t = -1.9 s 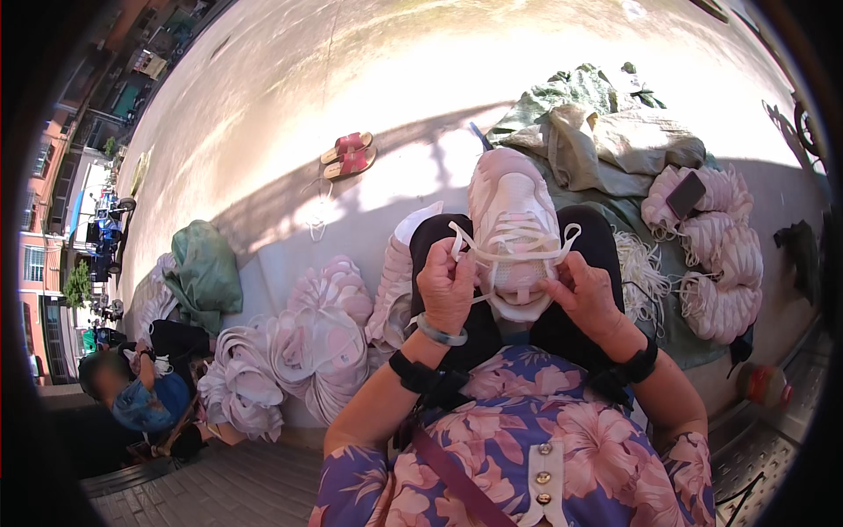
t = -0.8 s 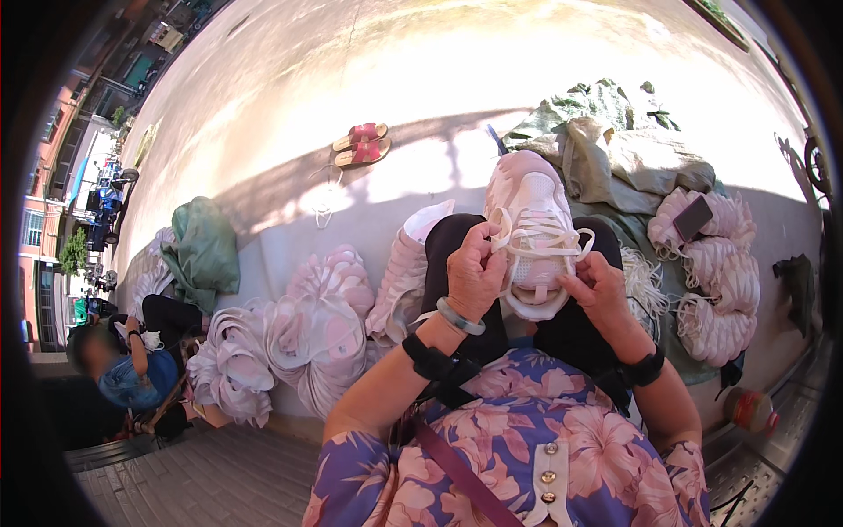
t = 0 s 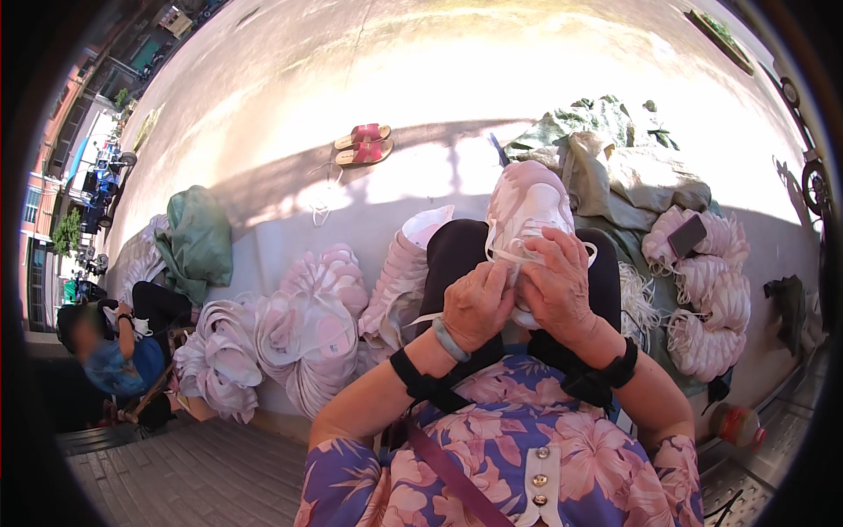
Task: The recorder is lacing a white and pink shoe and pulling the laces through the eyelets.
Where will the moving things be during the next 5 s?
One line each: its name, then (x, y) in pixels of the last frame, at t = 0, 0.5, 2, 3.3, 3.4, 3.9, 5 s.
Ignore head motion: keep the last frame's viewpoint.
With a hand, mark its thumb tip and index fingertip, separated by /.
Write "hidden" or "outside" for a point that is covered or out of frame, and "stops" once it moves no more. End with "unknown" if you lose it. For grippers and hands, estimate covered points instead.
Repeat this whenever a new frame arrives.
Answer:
nested stack of white and pink shoe uppers: (529, 224) (528, 222) (538, 240) (542, 221) (544, 219) (542, 241) (538, 240)
white shoelace: (514, 250) (509, 252) (534, 263) (561, 248) (567, 251) (530, 265) (536, 263)
left hand: (509, 288)/(507, 265) (505, 279)/(508, 262) (499, 270)/(502, 269) (552, 271)/(553, 261) (556, 271)/(558, 263) (426, 309)/(424, 306) (498, 259)/(492, 264)
right hand: (528, 283)/(525, 267) (519, 278)/(520, 262) (560, 305)/(574, 289) (562, 285)/(571, 270) (562, 285)/(572, 265) (564, 293)/(578, 264) (575, 270)/(578, 271)

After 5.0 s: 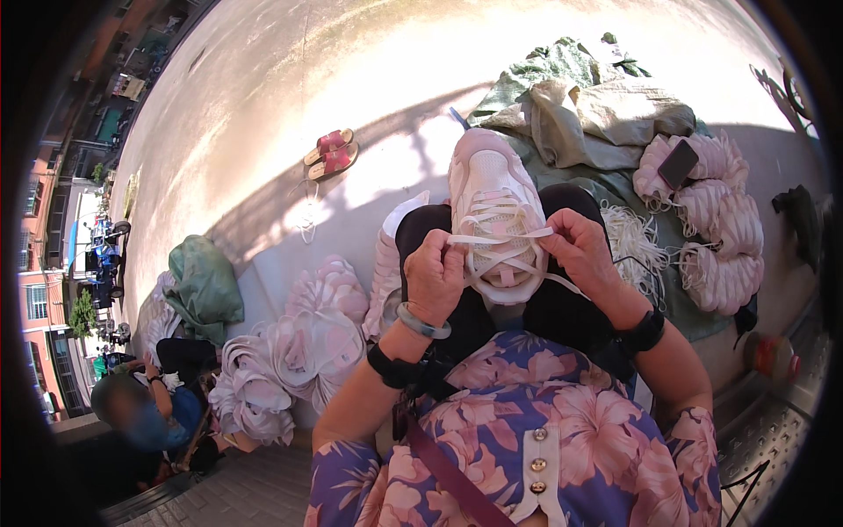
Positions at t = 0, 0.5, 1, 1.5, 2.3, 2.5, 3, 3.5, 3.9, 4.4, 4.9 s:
left hand: (460, 243)/(456, 249) (463, 236)/(459, 246) (442, 226)/(443, 232) (434, 228)/(452, 233) (463, 231)/(457, 235) (461, 233)/(455, 237) (431, 229)/(432, 227) (452, 240)/(453, 235) (448, 250)/(436, 251) (473, 279)/(478, 268) (379, 272)/(378, 271)
right hand: (545, 236)/(549, 235) (541, 236)/(543, 243) (554, 223)/(554, 226) (568, 216)/(555, 224) (526, 225)/(542, 232) (532, 222)/(542, 225) (556, 203)/(558, 220) (534, 221)/(538, 238) (535, 232)/(536, 232) (528, 260)/(541, 240) (545, 254)/(555, 227)

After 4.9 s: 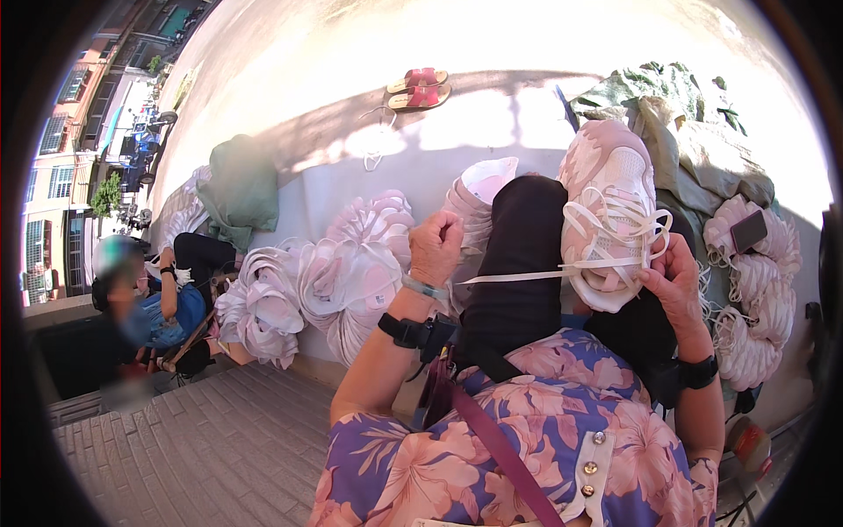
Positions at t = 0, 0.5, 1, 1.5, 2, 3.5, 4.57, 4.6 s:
nested stack of white and pink shoe uppers: (609, 213) (615, 207) (627, 209) (615, 204) (604, 202) (591, 205) (616, 156) (613, 155)
white shoelace: (616, 235) (601, 215) stops
white and pink shoe upper: hidden hidden (465, 287) (443, 218) (434, 221) (498, 217) (595, 243) (596, 244)
left hand: (457, 225)/(457, 225) (475, 258)/(465, 246) (449, 284)/(450, 268) (405, 196)/(402, 185) (407, 198)/(406, 195) (481, 295)/(481, 248) (568, 314)/(581, 291) (564, 302)/(575, 277)
right hand: (639, 270)/(653, 247) (658, 271)/(672, 247) (674, 276)/(686, 237) (663, 270)/(674, 240) (649, 263)/(663, 242) (615, 250)/(630, 241) (597, 308)/(641, 245) (598, 308)/(640, 245)

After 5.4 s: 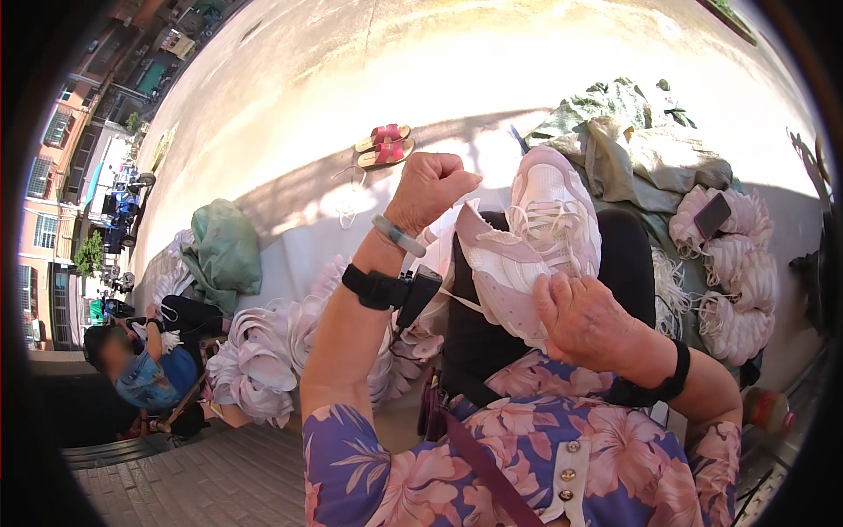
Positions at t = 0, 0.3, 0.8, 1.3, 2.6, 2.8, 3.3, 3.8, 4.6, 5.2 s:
nested stack of white and pink shoe uppers: (556, 208) (556, 208) (556, 208) (553, 171) (547, 181) (545, 181) (537, 179) (554, 188) (554, 190) (537, 193)
white and pink shoe upper: (507, 277) (547, 264) (552, 262) (563, 246) (561, 253) (565, 252) (563, 250) (557, 264) (571, 267) (571, 263)
left hand: (471, 180)/(451, 197) (489, 219)/(477, 227) (521, 317)/(503, 299) (531, 267)/(515, 274) (567, 270)/(526, 256) (570, 278)/(532, 260) (575, 299)/(533, 261) (530, 280)/(502, 247) (542, 285)/(518, 249) (545, 275)/(524, 236)
right hand: (554, 334)/(546, 280) (588, 334)/(590, 271) (583, 332)/(589, 274) (596, 308)/(613, 245) (600, 284)/(599, 248) (600, 287)/(598, 255) (605, 289)/(601, 251) (641, 265)/(636, 258) (589, 247)/(591, 244) (631, 233)/(633, 235)

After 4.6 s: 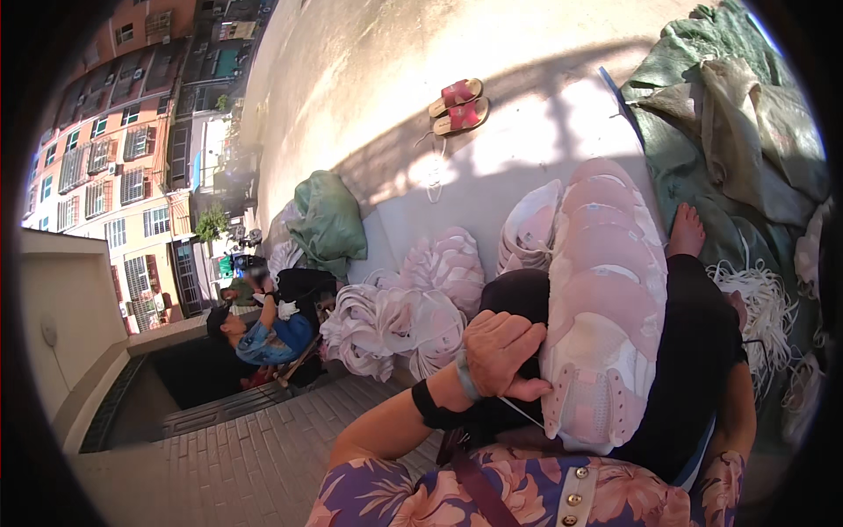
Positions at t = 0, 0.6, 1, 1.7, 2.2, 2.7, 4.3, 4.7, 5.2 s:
nested stack of white and pink shoe uppers: (606, 244) (578, 246) (583, 221) stops
white and pink shoe upper: (595, 375) (593, 375) (575, 415) (571, 390) (571, 390) (571, 390) (571, 390) (562, 385) (573, 383)
white shoelace: hidden hidden hidden (582, 442) hidden hidden (565, 429) (563, 419) (578, 361)
left hand: (552, 388)/(540, 330) (559, 377)/(541, 325) (605, 436)/(607, 382) (539, 452)/(541, 433) (623, 393)/(615, 379) (641, 378)/(637, 363) (549, 440)/(551, 432) (553, 424)/(553, 421) (556, 364)/(550, 356)
right hand: (689, 238)/(692, 234) (734, 258)/(736, 258) (729, 389)/(724, 389) (703, 492)/(720, 465) (636, 413)/(651, 348) unknown

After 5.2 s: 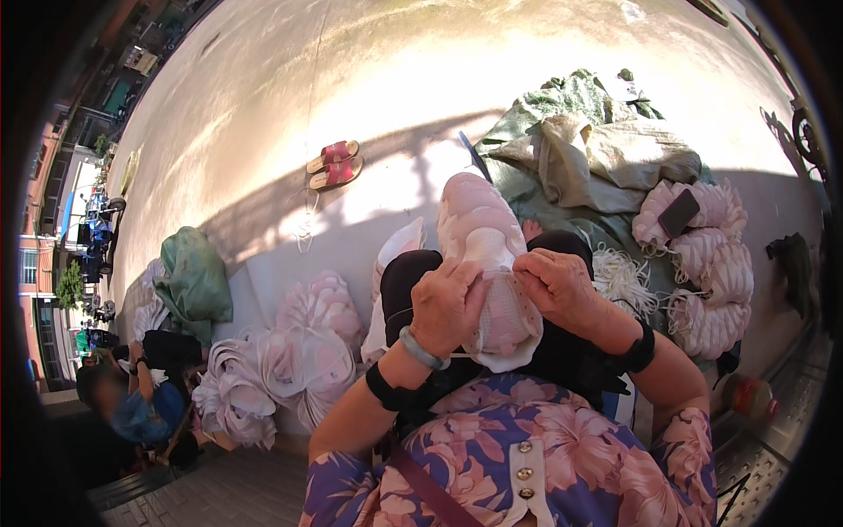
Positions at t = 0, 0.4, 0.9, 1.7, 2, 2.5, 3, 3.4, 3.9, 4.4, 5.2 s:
left hand: (485, 281)/(480, 272) (486, 278)/(481, 272) (485, 275)/(478, 270) (487, 275)/(478, 271) (489, 288)/(478, 272) (484, 288)/(473, 259) (484, 282)/(475, 253) (484, 276)/(479, 264) (484, 276)/(480, 270) (469, 267)/(463, 272) (453, 298)/(457, 279)
right hand: (522, 277)/(519, 272) (518, 273)/(520, 270) (517, 270)/(521, 268) (515, 273)/(519, 272) (512, 277)/(515, 275) (508, 267)/(510, 267) (514, 264)/(517, 261) (504, 264)/(508, 262) (501, 269)/(500, 268) (513, 276)/(517, 266) (523, 280)/(527, 268)

